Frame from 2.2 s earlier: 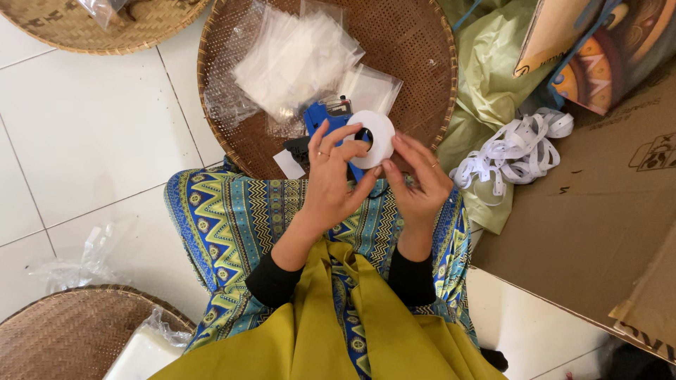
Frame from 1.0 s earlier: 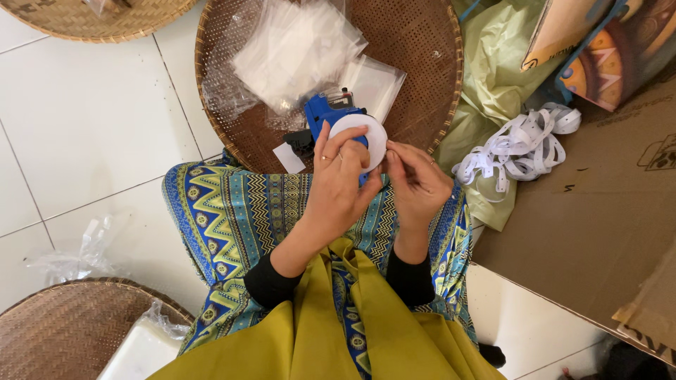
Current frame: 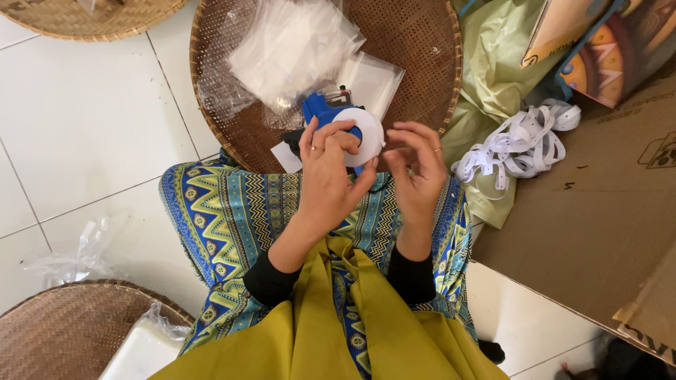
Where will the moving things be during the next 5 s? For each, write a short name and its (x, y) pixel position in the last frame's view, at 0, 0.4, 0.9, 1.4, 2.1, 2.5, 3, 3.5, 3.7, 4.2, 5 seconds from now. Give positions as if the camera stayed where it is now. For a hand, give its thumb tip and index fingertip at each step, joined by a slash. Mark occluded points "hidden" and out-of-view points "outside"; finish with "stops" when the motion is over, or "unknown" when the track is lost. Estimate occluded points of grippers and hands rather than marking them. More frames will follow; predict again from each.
white label roll: (356, 137) (360, 147) (367, 152) (365, 147) (352, 134) (378, 144) (373, 144) (385, 156) (386, 164) (379, 166) (366, 162)
left hand: (372, 161)/(356, 147) (369, 168)/(354, 150) (350, 151)/(350, 136) (373, 174)/(367, 155) (362, 163)/(354, 142) (346, 130)/(370, 128) (344, 129)/(370, 124) (383, 177)/(383, 154) (381, 185)/(387, 163) (381, 183)/(377, 168) (381, 183)/(376, 168)
right hand: (388, 149)/(395, 135) (401, 145)/(403, 139) (413, 144)/(423, 132) (405, 153)/(424, 139) (372, 177)/(387, 155) (388, 175)/(412, 127) (374, 176)/(397, 141) (404, 163)/(406, 153) (406, 167)/(410, 153) (398, 169)/(403, 158) (393, 171)/(399, 160)

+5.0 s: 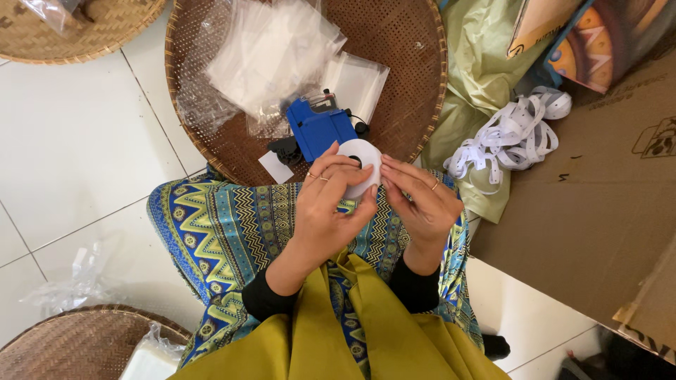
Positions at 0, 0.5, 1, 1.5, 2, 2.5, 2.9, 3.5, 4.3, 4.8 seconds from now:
white label roll: (356, 168) (359, 169) (360, 163) (358, 154) (359, 154) (352, 153) (356, 154) (348, 167) (347, 164) (351, 157)
left hand: (372, 188)/(367, 173) (374, 187)/(367, 174) (377, 182)/(372, 166) (373, 175)/(368, 158) (376, 179)/(373, 159) (370, 172)/(366, 154) (374, 173)/(369, 156) (360, 170)/(354, 157) (358, 162)/(353, 155) (363, 180)/(360, 150)
right hand: (385, 174)/(389, 163) (390, 177)/(392, 163) (388, 168)/(393, 158) (385, 162)/(391, 152) (383, 165)/(393, 156) (379, 157)/(385, 149) (387, 149)/(390, 141) (375, 158)/(378, 153) (404, 155)/(399, 149) (397, 162)/(403, 154)

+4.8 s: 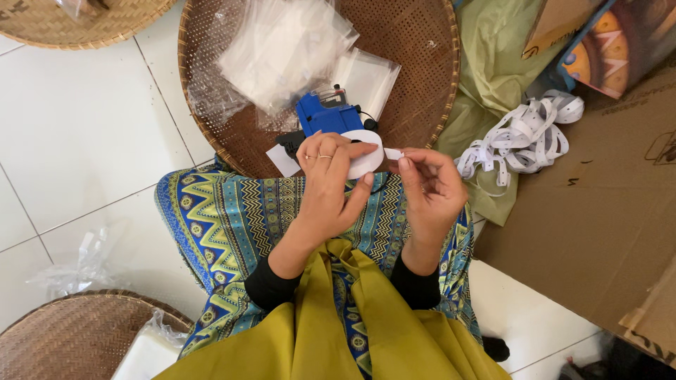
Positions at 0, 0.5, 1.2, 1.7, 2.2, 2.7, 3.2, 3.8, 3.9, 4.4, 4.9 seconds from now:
white label roll: (359, 153) (360, 154) (352, 145) (347, 138) (338, 128) (369, 158) (390, 143) (392, 145) (398, 156) (405, 168) (402, 154)
left hand: (370, 177)/(368, 146) (372, 177)/(369, 147) (360, 167)/(363, 135) (347, 148)/(338, 122) (334, 132)/(322, 112) (355, 149)/(348, 129) (370, 156)/(367, 121) (381, 176)/(367, 131) (382, 182)/(369, 135) (370, 172)/(376, 151) (389, 188)/(372, 144)
right hand: (404, 160)/(411, 153) (403, 160)/(410, 154) (388, 162)/(390, 142) (366, 164)/(364, 149) (343, 178)/(343, 141) (391, 167)/(403, 139) (414, 143)/(403, 123) (404, 152)/(396, 129) (406, 163)/(404, 130) (409, 183)/(430, 156) (415, 166)/(431, 135)

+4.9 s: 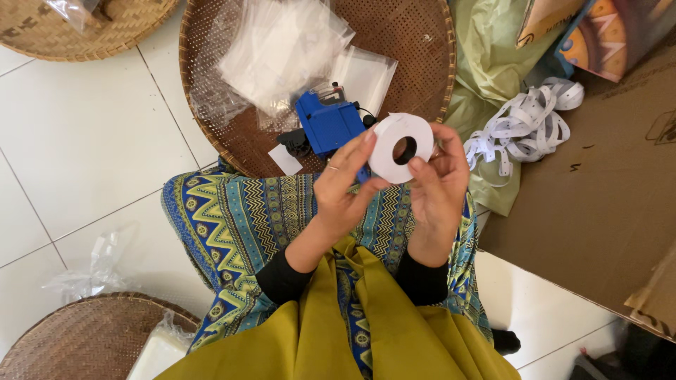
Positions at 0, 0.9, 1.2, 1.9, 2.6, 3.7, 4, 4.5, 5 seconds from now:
white label roll: (401, 148) (394, 145) (374, 150) (362, 158) (367, 154) (375, 151) (381, 156) (377, 162) (373, 185)
torn white label scrap: hidden hidden hidden hidden hidden (428, 156) (422, 153) (413, 149) (403, 144)
left hand: (390, 182)/(371, 139) (370, 169)/(357, 139) (361, 166)/(339, 144) (362, 182)/(318, 164) (368, 177)/(322, 164) (355, 156)/(348, 147) (360, 157)/(358, 151) (366, 171)/(344, 154) (354, 168)/(362, 154)
right hand: (415, 160)/(430, 128) (378, 185)/(423, 131) (381, 183)/(414, 138) (390, 177)/(408, 160) (403, 167)/(409, 154) (421, 162)/(440, 167) (483, 139)/(495, 127) (372, 196)/(407, 134) (378, 218)/(399, 170)

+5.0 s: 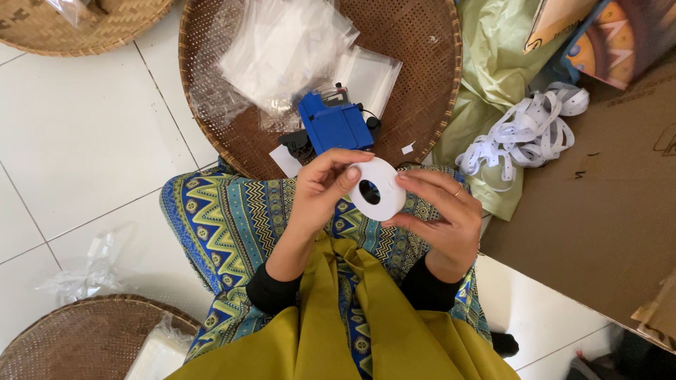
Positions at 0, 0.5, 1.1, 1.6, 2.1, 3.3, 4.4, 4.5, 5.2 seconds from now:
white label roll: (376, 189) (365, 189) (362, 182) (381, 188) (395, 189) (416, 203) (432, 204) (429, 201) (411, 210)
torn white label scrap: hidden hidden (457, 159) (470, 167) (386, 151) stops
left hand: (357, 172)/(365, 157) (351, 169)/(364, 166) (342, 158)/(358, 157) (380, 196)/(359, 177) (396, 210)/(385, 193) (398, 237)/(382, 191) (401, 236)/(374, 223) (400, 234)/(376, 219) (382, 210)/(380, 202)
right hand: (381, 222)/(404, 175) (383, 209)/(396, 189) (470, 162)/(473, 155) (450, 177)/(479, 145) (407, 196)/(422, 178) (440, 180)/(455, 191) (447, 182)/(474, 193) (455, 193)/(467, 189) (417, 235)/(422, 193)

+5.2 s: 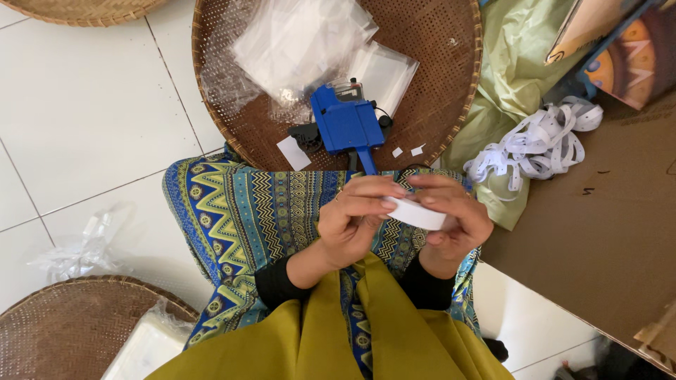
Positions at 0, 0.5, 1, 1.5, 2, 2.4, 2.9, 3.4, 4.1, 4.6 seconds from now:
white label roll: (419, 213) (401, 195) (406, 174) (398, 167) (383, 163) (371, 156) (383, 157) (383, 155) (379, 153) (366, 153)
left hand: (389, 211)/(388, 204) (392, 211)/(367, 186) (398, 204)/(397, 177) (385, 191)/(391, 171) (370, 187)/(380, 167) (358, 173)/(370, 161) (371, 177)/(381, 160) (366, 177)/(379, 159) (355, 168)/(375, 156) (354, 158)/(364, 158)
right hand: (423, 239)/(431, 197) (399, 234)/(425, 206) (390, 204)/(420, 187) (378, 192)/(405, 167) (365, 192)/(383, 163) (359, 187)/(370, 155) (366, 183)/(392, 147) (365, 181)/(390, 152) (361, 179)/(383, 149) (351, 184)/(369, 147)

